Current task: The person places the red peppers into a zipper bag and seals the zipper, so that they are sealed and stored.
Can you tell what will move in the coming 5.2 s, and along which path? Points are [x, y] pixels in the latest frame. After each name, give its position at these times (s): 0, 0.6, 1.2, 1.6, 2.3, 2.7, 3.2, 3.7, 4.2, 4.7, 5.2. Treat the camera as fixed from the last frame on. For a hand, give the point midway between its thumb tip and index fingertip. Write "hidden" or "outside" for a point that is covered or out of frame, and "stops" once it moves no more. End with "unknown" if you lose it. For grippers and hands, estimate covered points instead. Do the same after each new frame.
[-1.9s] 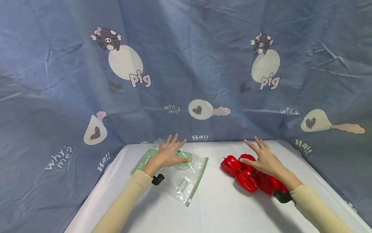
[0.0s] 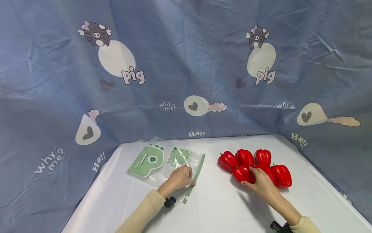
red bell pepper: [244, 175] [244, 175] [243, 175] [242, 175] [241, 172] [239, 169] [238, 168] [234, 163] [231, 159] [220, 159] [206, 163]
left hand: [190, 181] [188, 180] [186, 176] [186, 171] [184, 168] stops
right hand: [242, 176] [243, 178] [243, 177] [242, 177] [242, 174] [240, 171] [239, 170] [235, 164] [232, 160] [220, 160] [207, 163]

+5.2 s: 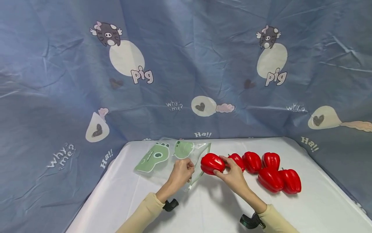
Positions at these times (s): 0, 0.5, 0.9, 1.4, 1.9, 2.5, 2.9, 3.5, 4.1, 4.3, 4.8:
red bell pepper: [213, 164] [207, 170] [205, 174] [202, 175] [198, 175] stops
right hand: [214, 164] [208, 169] [204, 173] [204, 174] [198, 175] [195, 175] [201, 172] [214, 169] [230, 163] [232, 162] [235, 162]

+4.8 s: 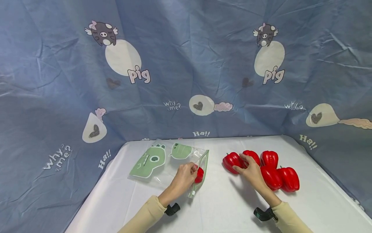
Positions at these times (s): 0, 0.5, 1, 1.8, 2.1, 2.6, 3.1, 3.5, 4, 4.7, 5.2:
red bell pepper: [197, 175] [197, 175] [197, 175] [197, 175] [197, 175] [197, 175] [197, 175] [197, 175] [195, 176] [184, 173] [182, 172]
red bell pepper: [233, 163] [232, 163] [232, 163] [230, 163] [229, 163] [226, 164] [222, 168] [218, 171] [213, 173] [207, 175] [206, 176]
right hand: [233, 160] [233, 161] [232, 164] [231, 164] [231, 163] [227, 164] [223, 167] [218, 170] [213, 173] [208, 174] [207, 174]

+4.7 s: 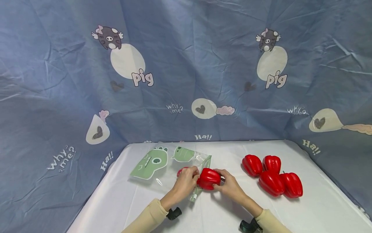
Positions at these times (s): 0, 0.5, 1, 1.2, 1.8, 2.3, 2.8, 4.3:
red bell pepper: [186, 176] [184, 175] [181, 175] [180, 175] [176, 175] [172, 176] stops
red bell pepper: [209, 179] [208, 179] [206, 179] [204, 179] [201, 179] [199, 180] stops
right hand: [209, 177] [209, 177] [207, 178] [206, 177] [202, 178] [198, 179] [196, 180] [220, 177]

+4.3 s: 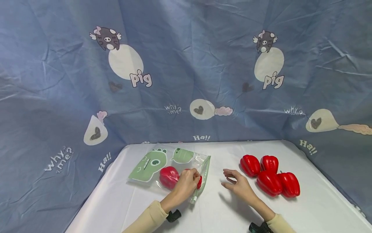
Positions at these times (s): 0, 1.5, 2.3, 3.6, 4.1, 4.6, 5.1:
right hand: [219, 177] [267, 171] [286, 174] [288, 186] [289, 186] [293, 184] [295, 182]

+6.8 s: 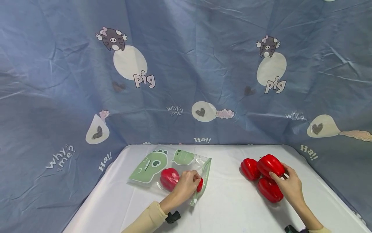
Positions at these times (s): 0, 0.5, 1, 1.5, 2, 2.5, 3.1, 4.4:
red bell pepper: [198, 184] [198, 184] [198, 184] [198, 184] [198, 184] [198, 184] [198, 184] [184, 179]
red bell pepper: [271, 166] [257, 165] [246, 167] [236, 170] [225, 179] [217, 185] [216, 187] [208, 186]
right hand: [273, 168] [259, 166] [247, 167] [236, 171] [226, 179] [217, 185] [216, 187] [209, 185]

